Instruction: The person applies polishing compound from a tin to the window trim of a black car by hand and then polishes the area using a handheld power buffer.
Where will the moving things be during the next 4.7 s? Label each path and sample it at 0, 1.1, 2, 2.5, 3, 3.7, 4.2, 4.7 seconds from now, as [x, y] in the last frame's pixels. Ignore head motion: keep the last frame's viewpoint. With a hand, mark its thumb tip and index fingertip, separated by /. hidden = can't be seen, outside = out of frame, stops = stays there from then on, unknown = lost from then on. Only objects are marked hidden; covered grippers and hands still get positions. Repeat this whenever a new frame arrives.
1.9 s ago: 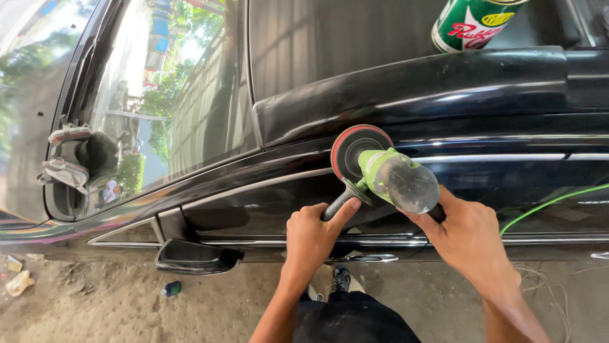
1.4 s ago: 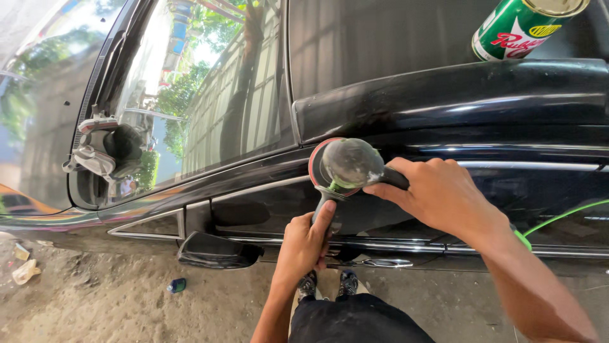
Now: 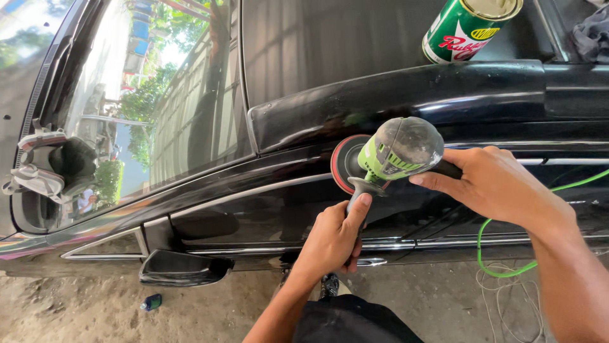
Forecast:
green corded power buffer: [386, 159] [445, 154] [479, 158] [500, 175] [380, 202] [461, 205] [363, 205] [314, 208]
left hand: [365, 192]/[363, 229] [421, 186]/[403, 223] [453, 189]/[428, 228] [477, 202]/[444, 227] [352, 231]/[330, 243] [430, 224]/[385, 230] [332, 228]/[304, 236] [288, 231]/[265, 237]
right hand: [412, 178]/[434, 171] [469, 178]/[497, 187] [501, 187]/[528, 204] [520, 212]/[535, 219] [406, 244]/[414, 214] [463, 242]/[472, 241] [384, 244]/[394, 221] [338, 248]/[346, 219]

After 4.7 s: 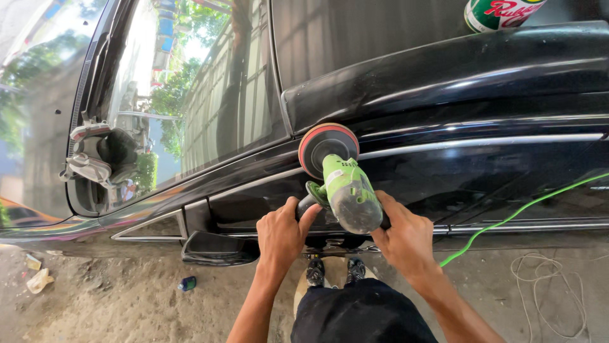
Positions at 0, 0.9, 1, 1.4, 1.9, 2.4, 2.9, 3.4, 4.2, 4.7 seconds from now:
green corded power buffer: [344, 183] [280, 198] [268, 196] [267, 182] [272, 175] [287, 172] [310, 163] [288, 166] [318, 169] [310, 186]
left hand: [319, 206]/[296, 213] [262, 222]/[253, 227] [252, 223]/[248, 230] [252, 207]/[257, 228] [257, 202]/[260, 224] [269, 201]/[265, 225] [288, 192]/[277, 220] [270, 194]/[264, 220] [297, 196]/[282, 216] [291, 213]/[278, 223]
right hand: [368, 222]/[376, 192] [301, 231]/[313, 198] [291, 228]/[306, 198] [281, 207]/[313, 201] [284, 200]/[316, 196] [302, 198]/[331, 195] [324, 190]/[353, 190] [302, 189]/[332, 188] [335, 195]/[359, 190] [338, 218]/[345, 189]

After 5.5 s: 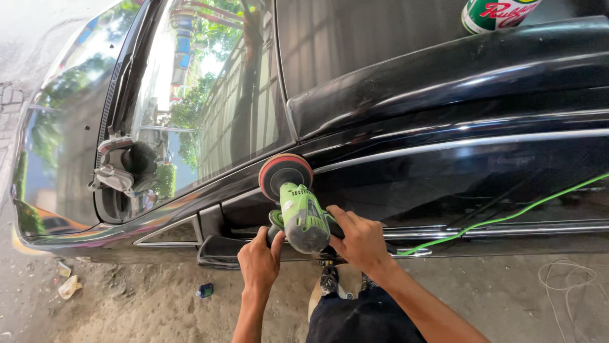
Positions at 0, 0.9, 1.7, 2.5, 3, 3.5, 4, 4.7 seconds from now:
green corded power buffer: [298, 205] [434, 189] [434, 198] [480, 185] [508, 184] [388, 191] [321, 204] [332, 203]
left hand: [283, 232]/[270, 237] [411, 216]/[376, 223] [412, 223]/[379, 226] [456, 209]/[415, 217] [477, 206]/[428, 212] [363, 214]/[334, 224] [302, 228]/[284, 233] [313, 229]/[296, 236]
right hand: [325, 235]/[330, 206] [456, 227]/[459, 218] [450, 233]/[453, 223] [486, 224]/[494, 210] [506, 219]/[518, 205] [412, 225]/[417, 201] [348, 240]/[352, 210] [362, 240]/[370, 206]

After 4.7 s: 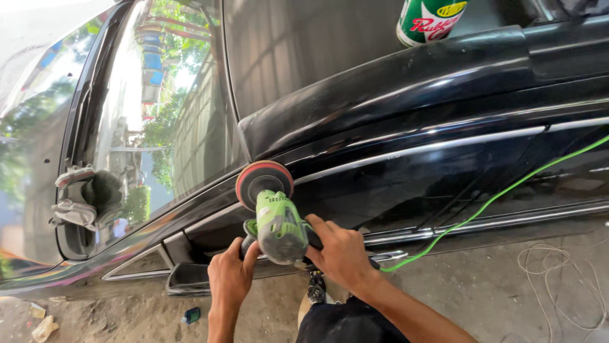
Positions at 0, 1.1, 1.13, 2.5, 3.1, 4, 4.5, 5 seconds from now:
green corded power buffer: [275, 214] [349, 185] [340, 186] [407, 180] [335, 183] [269, 214] [262, 212] [235, 229]
left hand: [259, 242]/[245, 251] [323, 209]/[295, 224] [315, 212]/[288, 226] [376, 199]/[339, 211] [313, 212]/[288, 227] [253, 242]/[241, 251] [246, 239]/[234, 251] [224, 255]/[219, 261]
right hand: [304, 250]/[309, 215] [371, 222]/[377, 200] [364, 224]/[369, 201] [413, 216]/[419, 211] [363, 218]/[367, 195] [290, 243]/[296, 217] [280, 243]/[289, 216] [257, 257]/[264, 227]

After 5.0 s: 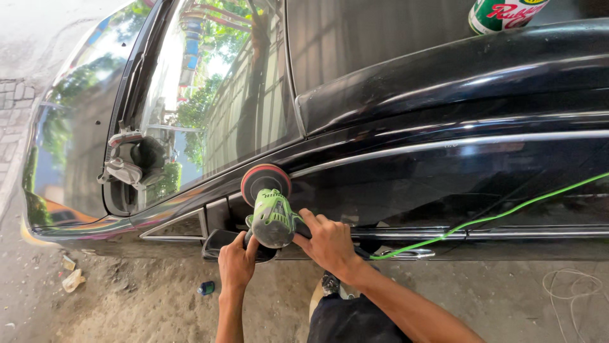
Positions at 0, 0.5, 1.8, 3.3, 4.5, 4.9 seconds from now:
green corded power buffer: [271, 209] [320, 196] [433, 184] [361, 187] [287, 175] [339, 166]
left hand: [257, 232]/[250, 238] [297, 221]/[280, 230] [407, 207]/[370, 216] [339, 212]/[314, 222] [269, 200]/[268, 223] [316, 195]/[300, 218]
right hand: [292, 238]/[302, 209] [335, 230]/[348, 206] [446, 219]/[455, 207] [384, 224]/[392, 197] [297, 198]/[325, 194] [355, 196]/[379, 195]

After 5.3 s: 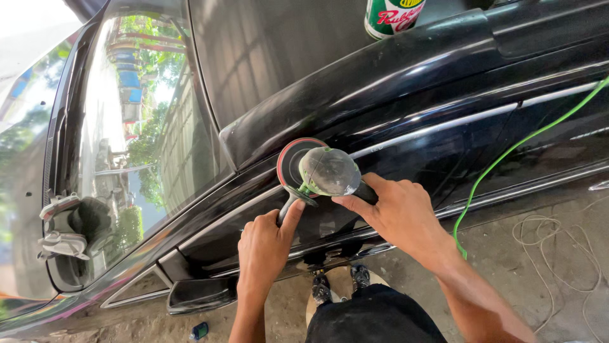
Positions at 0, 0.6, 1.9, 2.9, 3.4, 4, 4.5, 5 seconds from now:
green corded power buffer: [322, 171] [414, 149] [410, 176] [439, 171] [337, 200] [289, 219] [253, 231] [334, 198]
left hand: [300, 204]/[283, 235] [385, 176]/[352, 200] [387, 204]/[351, 219] [415, 196]/[377, 210] [318, 229]/[294, 245] [276, 246]/[259, 256] [245, 257]/[238, 263] [312, 229]/[289, 243]
right hand: [339, 201]/[369, 197] [430, 181]/[449, 175] [421, 210]/[427, 200] [446, 206]/[453, 192] [366, 229]/[363, 205] [318, 250]/[315, 218] [285, 259]/[284, 226] [365, 233]/[362, 203]

